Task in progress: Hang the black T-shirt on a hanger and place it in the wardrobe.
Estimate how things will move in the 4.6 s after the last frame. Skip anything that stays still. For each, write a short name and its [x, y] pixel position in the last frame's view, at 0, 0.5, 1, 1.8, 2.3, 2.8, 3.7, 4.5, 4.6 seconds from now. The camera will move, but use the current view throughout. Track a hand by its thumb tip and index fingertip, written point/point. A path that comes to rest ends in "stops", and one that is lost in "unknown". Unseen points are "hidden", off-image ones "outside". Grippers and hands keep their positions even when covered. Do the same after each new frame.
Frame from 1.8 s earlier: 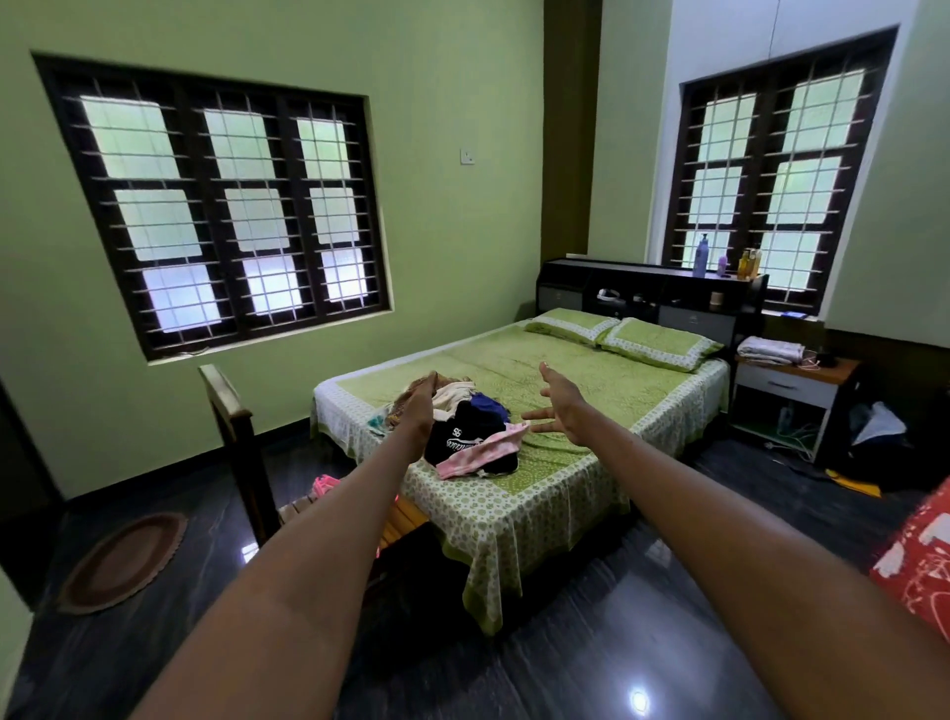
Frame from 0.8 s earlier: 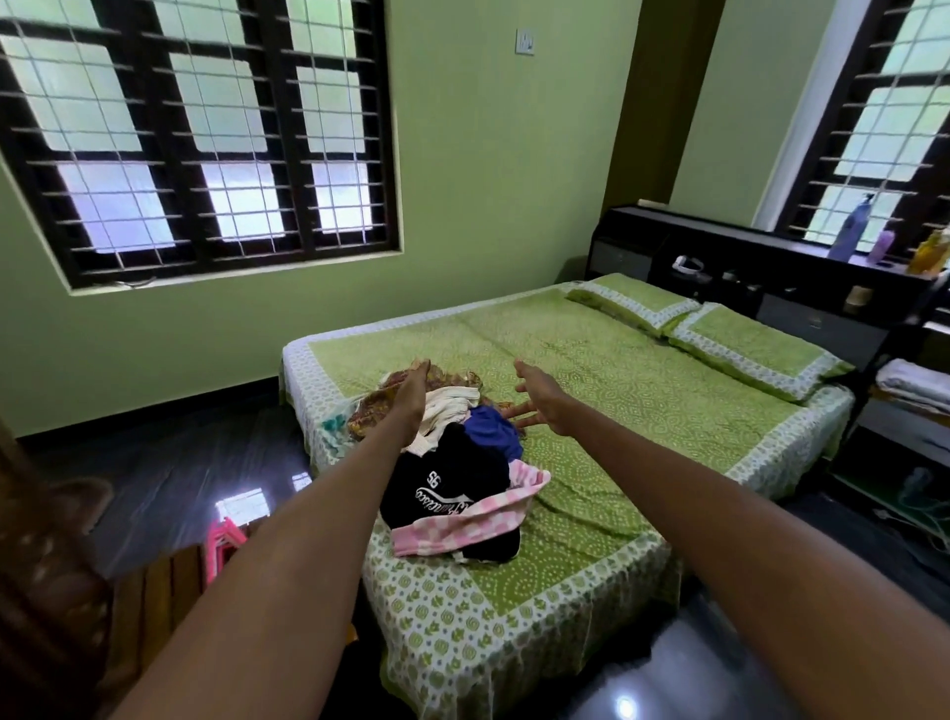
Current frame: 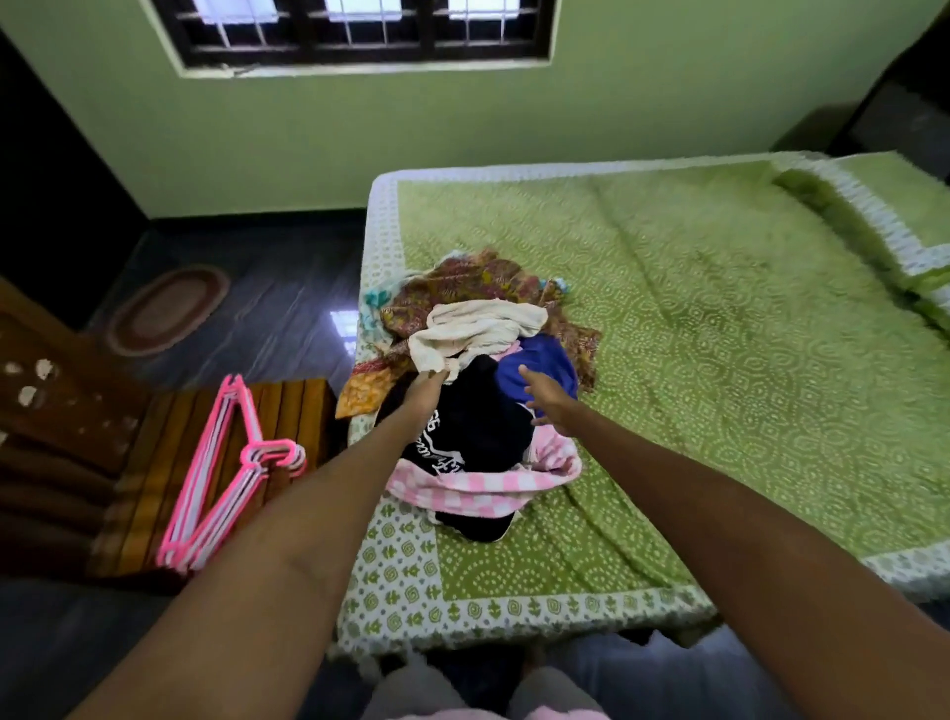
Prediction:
black San Francisco T-shirt: [468, 426] [465, 433] [461, 443] [457, 456] [499, 400] [467, 391] [489, 430] [482, 453] [482, 453]
left hand: [447, 369]/[443, 373] [477, 397]/[464, 397] [472, 423]/[454, 425] [444, 424]/[434, 398] [472, 381]/[467, 379] [423, 327]/[431, 329] [471, 384]/[473, 345] [427, 423]/[412, 416] [427, 431]/[409, 429]
right hand: [520, 366]/[526, 375] [528, 397]/[522, 409] [493, 432]/[508, 416] [467, 405]/[464, 415] [519, 304]/[509, 315] [519, 331]/[527, 346] [521, 369]/[524, 356] [529, 351]/[514, 344] [528, 347]/[512, 340]

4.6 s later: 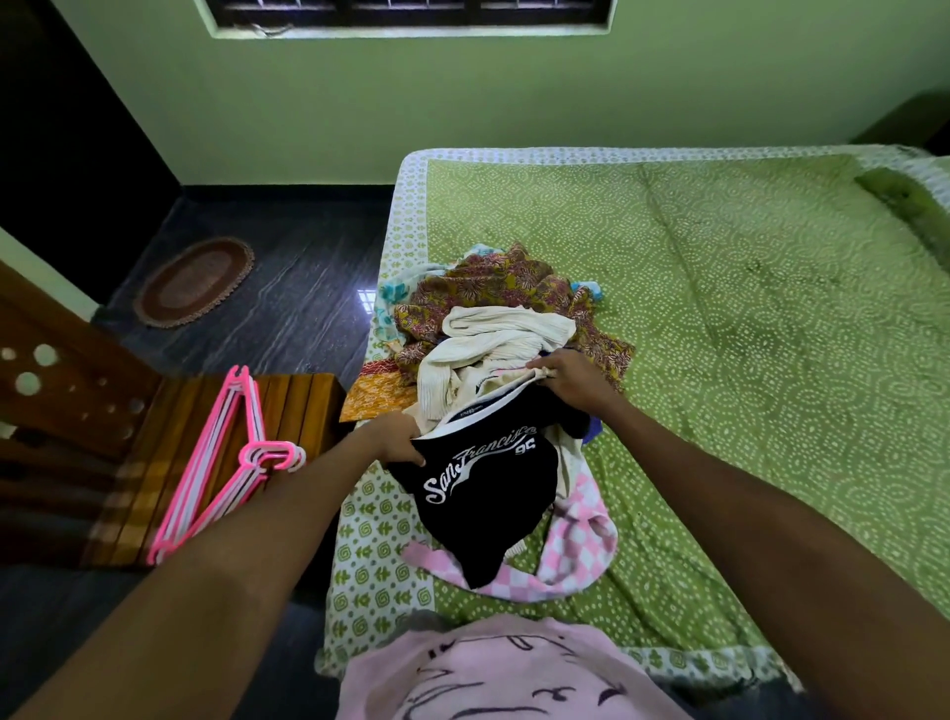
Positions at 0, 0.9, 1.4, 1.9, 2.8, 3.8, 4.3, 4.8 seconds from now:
black San Francisco T-shirt: [487, 478] [482, 474] [487, 473] [481, 491] [491, 542] [464, 534] [463, 492] [453, 492]
left hand: [422, 463]/[404, 458] [389, 424]/[383, 420] [423, 452]/[417, 416] [408, 460]/[413, 469] [427, 552]/[417, 520] [358, 478]/[361, 479] [352, 477]/[351, 462] [215, 498]/[204, 489]
right hand: [545, 378]/[528, 367] [540, 400]/[542, 379] [523, 411]/[529, 415] [532, 459]/[544, 452] [489, 486]/[494, 484] [509, 467]/[514, 454] [463, 441]/[462, 432] [266, 477]/[255, 476]

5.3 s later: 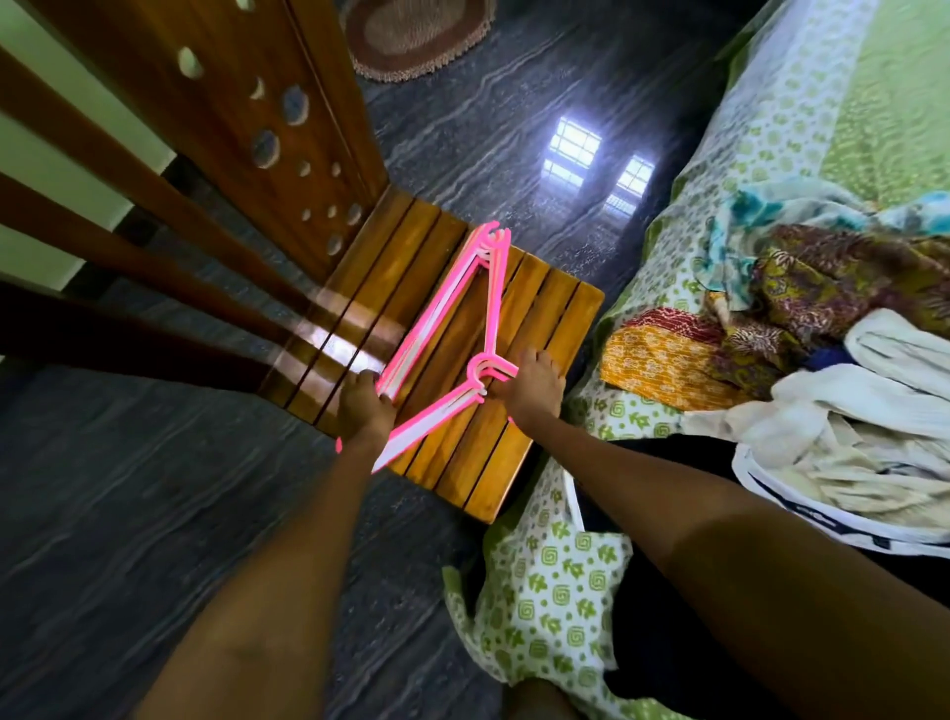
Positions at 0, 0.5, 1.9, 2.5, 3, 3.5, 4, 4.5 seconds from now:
black San Francisco T-shirt: [727, 594] [727, 594] [733, 591] [720, 590] [731, 596] [760, 611] [800, 641] [780, 628]
pink plastic hanger: [478, 349] [487, 342] outside outside outside outside [922, 595] [866, 556]
left hand: [376, 395]/[369, 377] [391, 386]/[388, 395] [764, 474]/[748, 464] [734, 460]/[725, 462] [747, 491]/[724, 467] [749, 534]/[727, 476] [852, 564]/[832, 528] [773, 520]/[699, 502]
right hand: [501, 381]/[523, 362] [534, 348]/[542, 345] outside outside outside outside [903, 596]/[902, 560] [907, 576]/[892, 548]

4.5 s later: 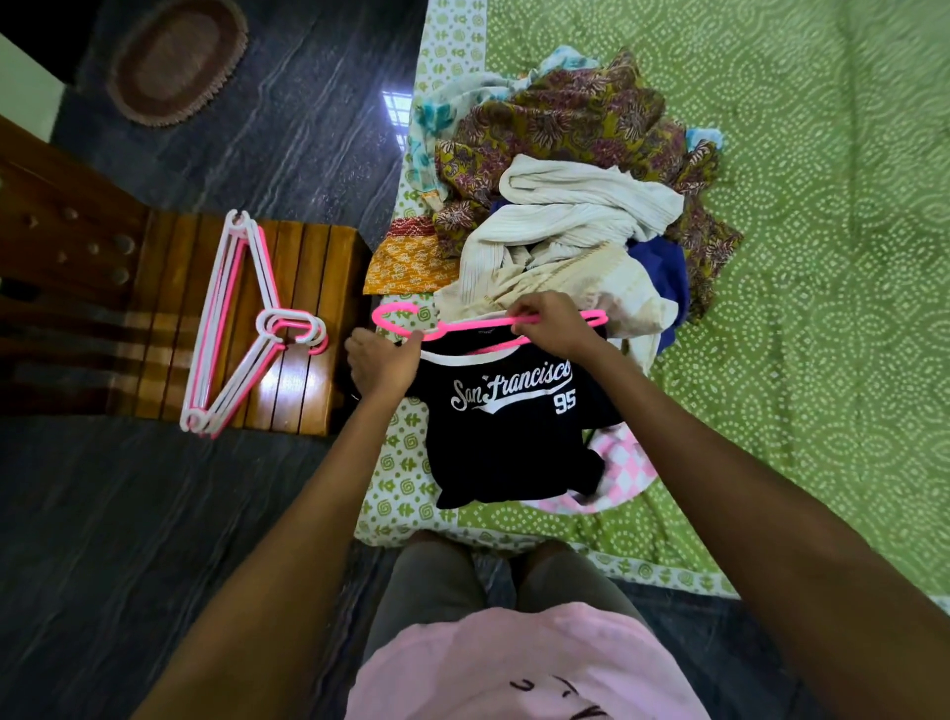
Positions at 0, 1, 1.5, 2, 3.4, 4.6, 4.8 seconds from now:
black San Francisco T-shirt: [508, 411] [508, 406] [505, 406] [510, 409] [496, 404] [556, 392] [563, 381]
pink plastic hanger: [468, 327] [431, 329] [428, 332] [445, 340] [450, 307] [631, 194] [657, 178]
left hand: [418, 331]/[385, 343] [470, 305]/[479, 307] [468, 306]/[478, 305] [498, 319]/[506, 319] [431, 297]/[432, 305] [468, 171]/[489, 153] [441, 181]/[457, 152]
right hand: [517, 331]/[511, 318] [563, 313]/[554, 302] [547, 309]/[543, 311] [542, 301]/[544, 307] [572, 340]/[565, 326] [635, 215]/[678, 239] [666, 205]/[675, 204]

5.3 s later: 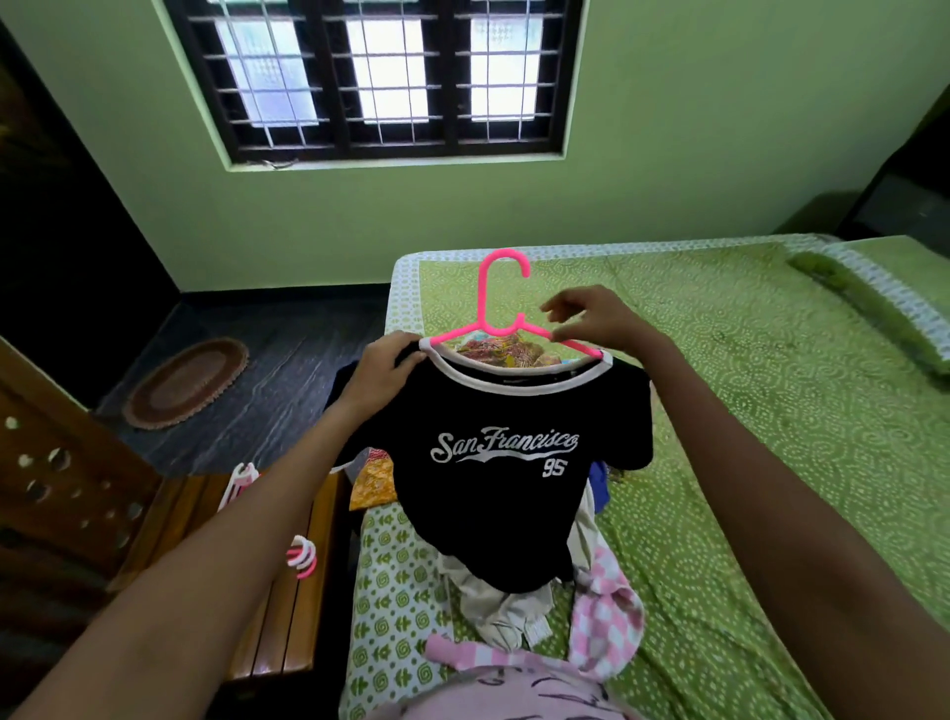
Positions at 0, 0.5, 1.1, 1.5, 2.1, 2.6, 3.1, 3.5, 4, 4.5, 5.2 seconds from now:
black San Francisco T-shirt: [502, 463] [524, 433] [552, 434] [551, 464] [703, 552] outside outside outside hidden hidden hidden
pink plastic hanger: [502, 333] [500, 309] [531, 307] [568, 328] [796, 396] outside outside outside hidden hidden hidden
left hand: [419, 354]/[423, 345] [416, 338]/[423, 327] [440, 333]/[447, 323] [470, 334]/[480, 325] [674, 365]/[695, 366] outside outside outside unknown
right hand: [548, 342]/[541, 320] [627, 340]/[616, 336] [660, 329]/[651, 334] [766, 448]/[772, 424] outside outside outside unknown

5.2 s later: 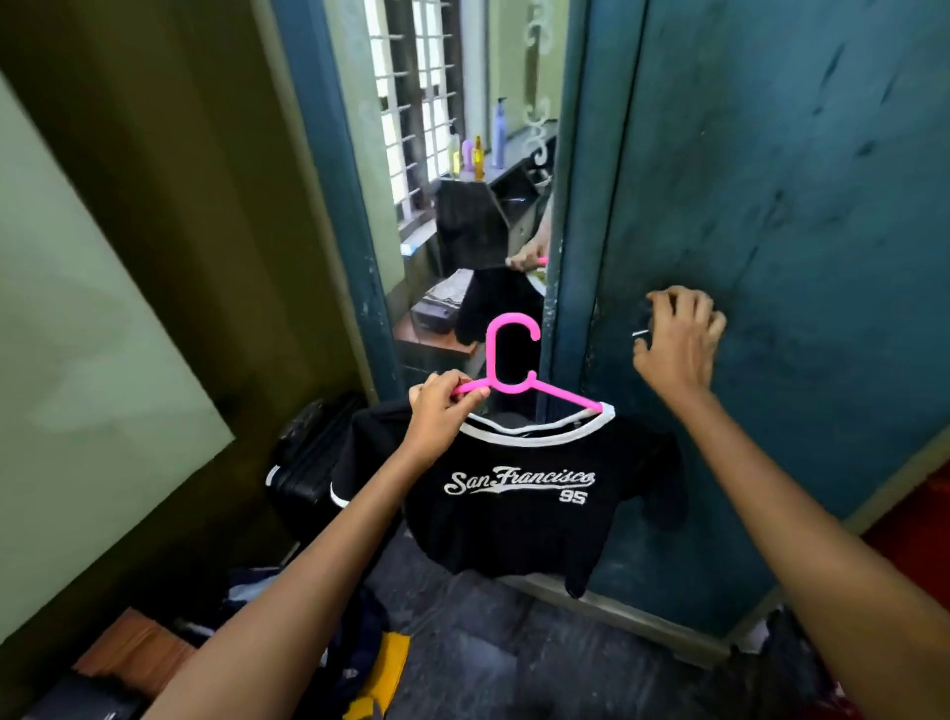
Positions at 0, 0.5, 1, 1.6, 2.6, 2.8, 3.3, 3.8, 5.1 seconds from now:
black San Francisco T-shirt: [512, 497] [583, 458] [599, 484] [598, 502] [595, 633] [585, 710] outside outside [743, 540]
pink plastic hanger: [514, 387] [596, 379] [610, 390] [600, 407] [586, 514] [578, 570] [564, 700] outside [761, 383]
teal steel wardrobe door: [750, 297] [797, 302] [814, 307] [797, 301] [811, 341] [857, 373] outside outside outside
left hand: [484, 392]/[474, 403] [568, 374]/[561, 381] [582, 385]/[576, 391] [571, 404]/[567, 412] [548, 509]/[544, 519] [537, 566]/[531, 570] [508, 683]/[499, 686] [567, 716]/outside [702, 329]/[679, 344]
right hand: [649, 349]/[659, 308] [646, 326]/[670, 314] [640, 321]/[674, 307] [652, 304]/[680, 305] [705, 372]/[715, 387] [769, 429]/[772, 426] outside outside [788, 359]/[835, 414]

